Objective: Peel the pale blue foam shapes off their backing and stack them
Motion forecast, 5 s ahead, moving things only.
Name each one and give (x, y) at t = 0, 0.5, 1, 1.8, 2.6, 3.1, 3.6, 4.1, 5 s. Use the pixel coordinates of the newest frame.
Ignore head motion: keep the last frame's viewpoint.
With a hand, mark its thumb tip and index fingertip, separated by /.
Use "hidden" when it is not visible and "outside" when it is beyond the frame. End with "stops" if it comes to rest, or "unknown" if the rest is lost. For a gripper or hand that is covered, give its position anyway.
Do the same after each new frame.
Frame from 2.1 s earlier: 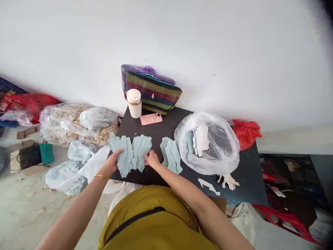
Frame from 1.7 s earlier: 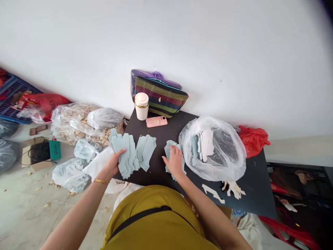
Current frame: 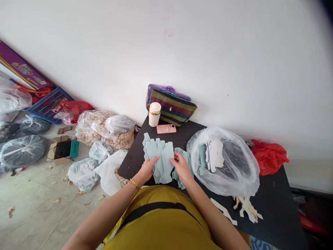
bunch of pale blue foam shapes: (155, 158) (155, 159) (151, 159) (150, 164) (152, 164) (152, 161) (152, 159) (155, 160) (139, 161)
left hand: (160, 156)/(159, 153) (157, 156)/(159, 153) (152, 154)/(156, 153) (145, 156)/(152, 156) (156, 159)/(158, 157) (156, 157)/(158, 157) (155, 156)/(156, 154) (154, 153)/(159, 153) (133, 155)/(138, 153)
right hand: (171, 158)/(172, 154) (179, 160)/(179, 157) (165, 155)/(167, 153) (151, 157)/(153, 152) (164, 156)/(165, 156) (163, 162)/(163, 161) (193, 159)/(194, 155) (158, 163)/(160, 156) (165, 152)/(166, 151)

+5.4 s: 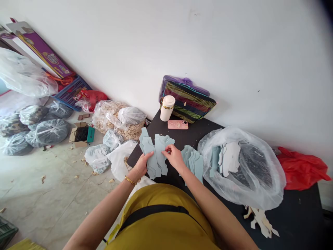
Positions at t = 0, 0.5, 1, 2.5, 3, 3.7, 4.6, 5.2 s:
bunch of pale blue foam shapes: (150, 153) (144, 151) (146, 152) (150, 151) (143, 151) (154, 157) (151, 154) (154, 148)
pale blue foam shape: hidden hidden hidden (159, 155) (168, 153) hidden hidden hidden
left hand: (154, 151)/(156, 148) (148, 150)/(148, 145) (151, 151)/(151, 146) (149, 147)/(156, 145) (139, 145)/(146, 142) (152, 148)/(156, 150) (149, 148)/(156, 148) (157, 149)/(161, 147)
right hand: (163, 151)/(166, 151) (171, 146)/(173, 147) (170, 144)/(170, 146) (161, 153)/(162, 147) (173, 147)/(173, 143) (156, 157)/(151, 158) (166, 159)/(165, 162) (162, 159)/(166, 153)

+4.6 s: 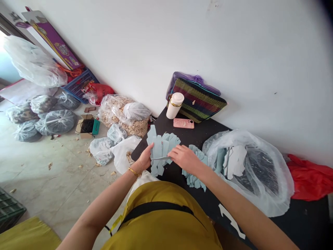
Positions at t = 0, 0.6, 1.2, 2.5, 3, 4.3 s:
bunch of pale blue foam shapes: (156, 150) (159, 145) (160, 145) (156, 147) (159, 148) (152, 148)
pale blue foam shape: hidden hidden hidden (163, 156) (184, 162) hidden
left hand: (155, 144)/(161, 144) (163, 145)/(166, 144) (164, 146)/(167, 146) (161, 147)/(163, 147) (162, 145)/(166, 145) (158, 150)/(160, 147)
right hand: (172, 156)/(170, 159) (167, 156)/(170, 150) (172, 152)/(173, 151) (171, 145)/(171, 145) (192, 146)/(190, 148) (173, 136)/(174, 133)

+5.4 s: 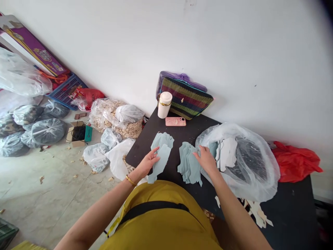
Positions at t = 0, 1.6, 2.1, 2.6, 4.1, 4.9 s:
bunch of pale blue foam shapes: hidden hidden hidden hidden (241, 154) (204, 158)
left hand: (162, 157)/(160, 147) (161, 149)/(160, 146) (246, 197)/(259, 226) (215, 168)/(217, 175) (232, 141)/(232, 139) (202, 149)/(205, 150)

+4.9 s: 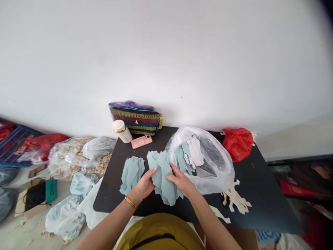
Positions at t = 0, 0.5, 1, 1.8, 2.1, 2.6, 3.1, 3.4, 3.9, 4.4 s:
bunch of pale blue foam shapes: (162, 175) (137, 183) (129, 193) (128, 194) (128, 194) (121, 192) (117, 188) (122, 189) (118, 191) (117, 194)
left hand: (157, 167)/(162, 166) (133, 175)/(139, 171) (131, 178)/(135, 176) (127, 182)/(135, 179) (124, 183)/(133, 178) (122, 184)/(128, 180) (120, 181)/(125, 176) (124, 181)/(127, 175) (123, 183)/(126, 177) (123, 185)/(127, 179)
right hand: (166, 175)/(164, 163) (143, 180)/(147, 168) (148, 182)/(144, 175) (132, 175)/(135, 169) (134, 175)/(137, 170) (147, 169)/(150, 164) (138, 171)/(140, 166) (134, 176)/(135, 170) (138, 178)/(142, 173) (136, 180)/(142, 178)

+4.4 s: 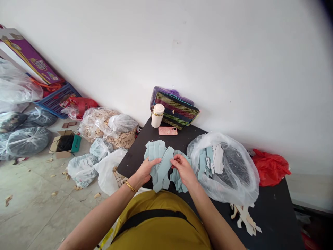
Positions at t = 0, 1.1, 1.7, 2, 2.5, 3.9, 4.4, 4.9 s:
bunch of pale blue foam shapes: (155, 163) (136, 158) (152, 165) (154, 165) (155, 162) (140, 160) (144, 165) (141, 166)
pale blue foam shape: hidden hidden hidden (163, 163) (187, 171) hidden hidden hidden
left hand: (163, 158)/(163, 155) (140, 153)/(143, 150) (159, 160)/(158, 157) (160, 157)/(161, 156) (159, 157)/(161, 156) (149, 154)/(149, 155) (151, 160)/(152, 159) (150, 163)/(150, 164)
right hand: (172, 159)/(175, 159) (170, 155)/(172, 155) (162, 154)/(163, 154) (170, 154)/(170, 155) (189, 158)/(189, 158) (166, 156)/(166, 152) (161, 155)/(160, 152) (172, 151)/(173, 149)

